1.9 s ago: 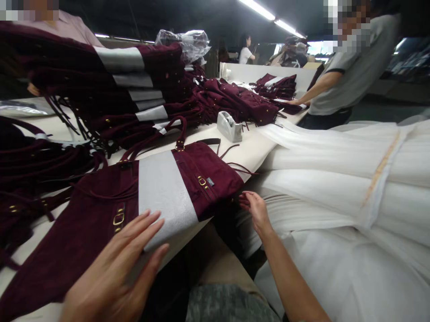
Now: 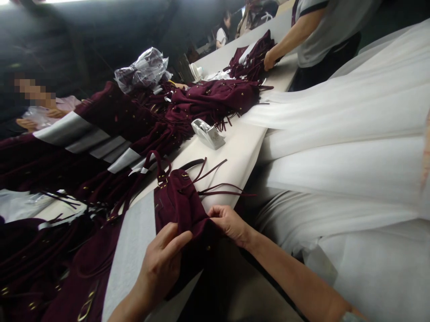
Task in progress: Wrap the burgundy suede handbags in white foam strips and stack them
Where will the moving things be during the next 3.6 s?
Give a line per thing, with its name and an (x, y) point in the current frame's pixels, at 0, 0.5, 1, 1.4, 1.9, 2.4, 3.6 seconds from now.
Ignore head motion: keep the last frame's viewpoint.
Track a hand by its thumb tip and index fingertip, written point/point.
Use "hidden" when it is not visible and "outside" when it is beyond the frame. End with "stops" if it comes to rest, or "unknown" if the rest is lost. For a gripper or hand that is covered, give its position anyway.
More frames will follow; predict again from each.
burgundy suede handbag with foam band: (134, 250) (138, 255) (138, 253) (140, 244) (142, 242) (138, 255) (138, 272)
left hand: (179, 239)/(192, 238) (209, 228)/(205, 235) (183, 226)/(178, 225) (178, 237)/(181, 236) (169, 239)/(166, 242) (195, 234)/(199, 215) outside
right hand: (200, 222)/(209, 220) (201, 212)/(210, 212) (220, 214)/(212, 221) (205, 224)/(208, 222) (209, 227)/(207, 209) (213, 216)/(211, 213) (204, 223)/(207, 216)

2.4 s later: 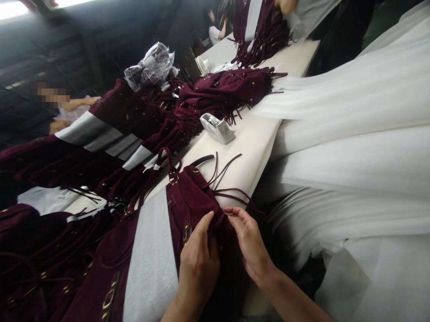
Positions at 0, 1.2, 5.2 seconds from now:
burgundy suede handbag with foam band: (153, 252) (173, 250) (85, 130)
left hand: (209, 232)/(212, 213) outside (6, 163)/(16, 163)
right hand: (227, 214)/(224, 210) (217, 221)/(220, 213) (73, 128)/(66, 122)

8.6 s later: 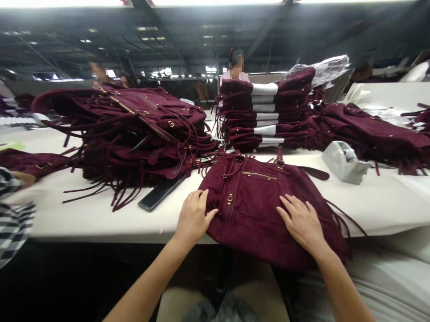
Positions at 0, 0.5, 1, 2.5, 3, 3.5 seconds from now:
burgundy suede handbag: (262, 207) (259, 212) (259, 211) (250, 192) stops
white foam strip: hidden hidden hidden hidden outside (250, 175)
left hand: (212, 208)/(207, 193) (203, 199)/(197, 205) (220, 200)/(211, 199) unknown
right hand: (284, 209)/(284, 198) (281, 208)/(280, 198) (281, 208)/(280, 197) outside unknown

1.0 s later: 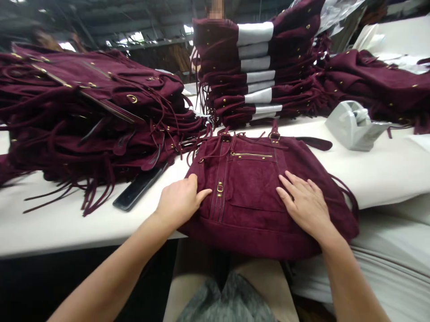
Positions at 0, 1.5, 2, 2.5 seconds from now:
burgundy suede handbag: (255, 192) (244, 175) stops
right hand: (279, 190)/(279, 178) outside unknown

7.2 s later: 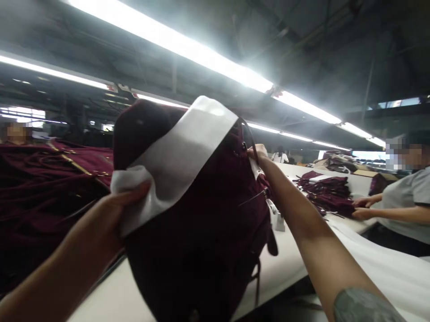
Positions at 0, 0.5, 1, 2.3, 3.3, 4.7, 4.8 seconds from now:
burgundy suede handbag: hidden (195, 269) (204, 262) (192, 246) stops
white foam strip: hidden (192, 286) (200, 293) (202, 277) (199, 288) (207, 259) (204, 269)

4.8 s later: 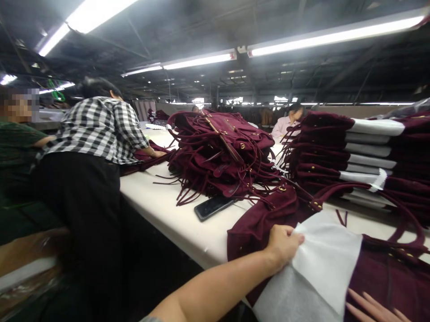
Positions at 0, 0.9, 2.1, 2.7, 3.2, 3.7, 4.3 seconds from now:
burgundy suede handbag: (326, 264) (361, 272) (333, 268) (369, 288) (380, 292) (398, 306) (341, 279)
white foam strip: (314, 273) (336, 270) (307, 260) (341, 280) (327, 278) stops
left hand: (305, 238)/(304, 245) (315, 230)/(312, 233) (312, 231)/(315, 220) outside outside outside (281, 226)/(276, 207)

